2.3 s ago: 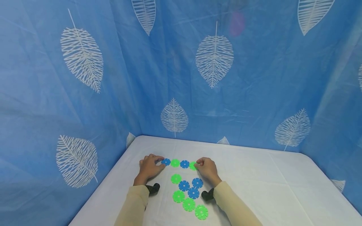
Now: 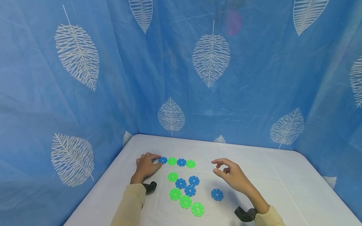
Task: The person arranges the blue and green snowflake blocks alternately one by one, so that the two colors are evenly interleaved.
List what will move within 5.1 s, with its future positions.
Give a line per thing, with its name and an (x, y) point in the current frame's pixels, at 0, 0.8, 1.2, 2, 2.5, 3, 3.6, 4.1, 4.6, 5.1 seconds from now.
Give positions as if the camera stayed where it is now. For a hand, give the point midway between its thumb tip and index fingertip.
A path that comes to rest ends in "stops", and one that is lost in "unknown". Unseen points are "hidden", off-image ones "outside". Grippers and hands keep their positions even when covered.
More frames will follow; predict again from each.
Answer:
blue snowflake block: (217, 195) (217, 195) (217, 195) (217, 194) (217, 194) (218, 195) (218, 195) (218, 196) (217, 194) (217, 185)
right hand: (214, 168) (217, 179) (217, 184) (218, 193) (219, 196) (220, 197) (220, 198) (220, 199) (218, 196) (218, 187)

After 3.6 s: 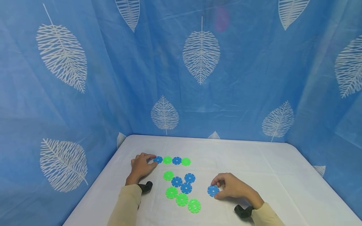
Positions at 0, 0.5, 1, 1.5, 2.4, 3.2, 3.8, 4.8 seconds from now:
blue snowflake block: (213, 191) (213, 192) (212, 190) (211, 181) (202, 161) (197, 156) (195, 161) (195, 163)
right hand: (216, 193) (215, 194) (213, 191) (213, 183) (204, 163) (199, 158) (196, 163) (196, 165)

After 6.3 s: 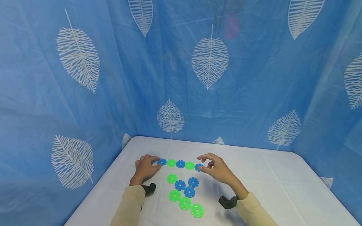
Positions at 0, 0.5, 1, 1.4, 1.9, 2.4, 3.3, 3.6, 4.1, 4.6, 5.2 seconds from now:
right hand: (199, 165) (201, 174) (204, 184) (201, 192) (199, 199) (197, 205) (198, 212) stops

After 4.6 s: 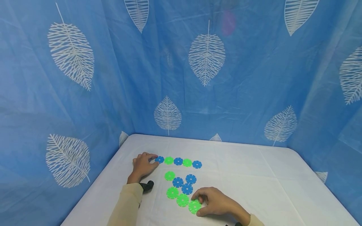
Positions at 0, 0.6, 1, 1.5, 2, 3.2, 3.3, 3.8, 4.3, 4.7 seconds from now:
green snowflake block: (195, 207) (195, 207) (195, 208) (195, 208) (196, 208) (210, 174) (210, 172) (210, 165) (208, 162) (207, 162)
right hand: (196, 209) (196, 210) (196, 210) (195, 211) (195, 210) (210, 176) (211, 174) (210, 167) (208, 163) (207, 164)

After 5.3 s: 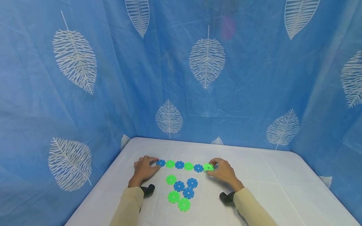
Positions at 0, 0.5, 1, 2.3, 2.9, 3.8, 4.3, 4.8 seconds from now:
right hand: (209, 169) (209, 169) (209, 170) (213, 165) (208, 162) (197, 168) (192, 174) (190, 181)

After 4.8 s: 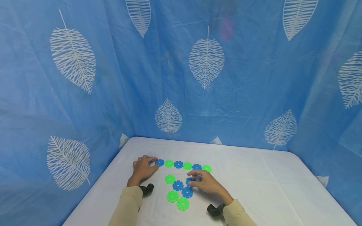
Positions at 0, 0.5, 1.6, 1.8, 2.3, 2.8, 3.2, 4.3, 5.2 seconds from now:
blue snowflake block: (190, 182) (191, 182) (191, 182) (191, 182) (191, 181) (192, 181) (192, 181) (192, 178) (205, 162)
right hand: (189, 181) (189, 184) (191, 183) (191, 183) (191, 183) (191, 182) (192, 183) (193, 179) (206, 163)

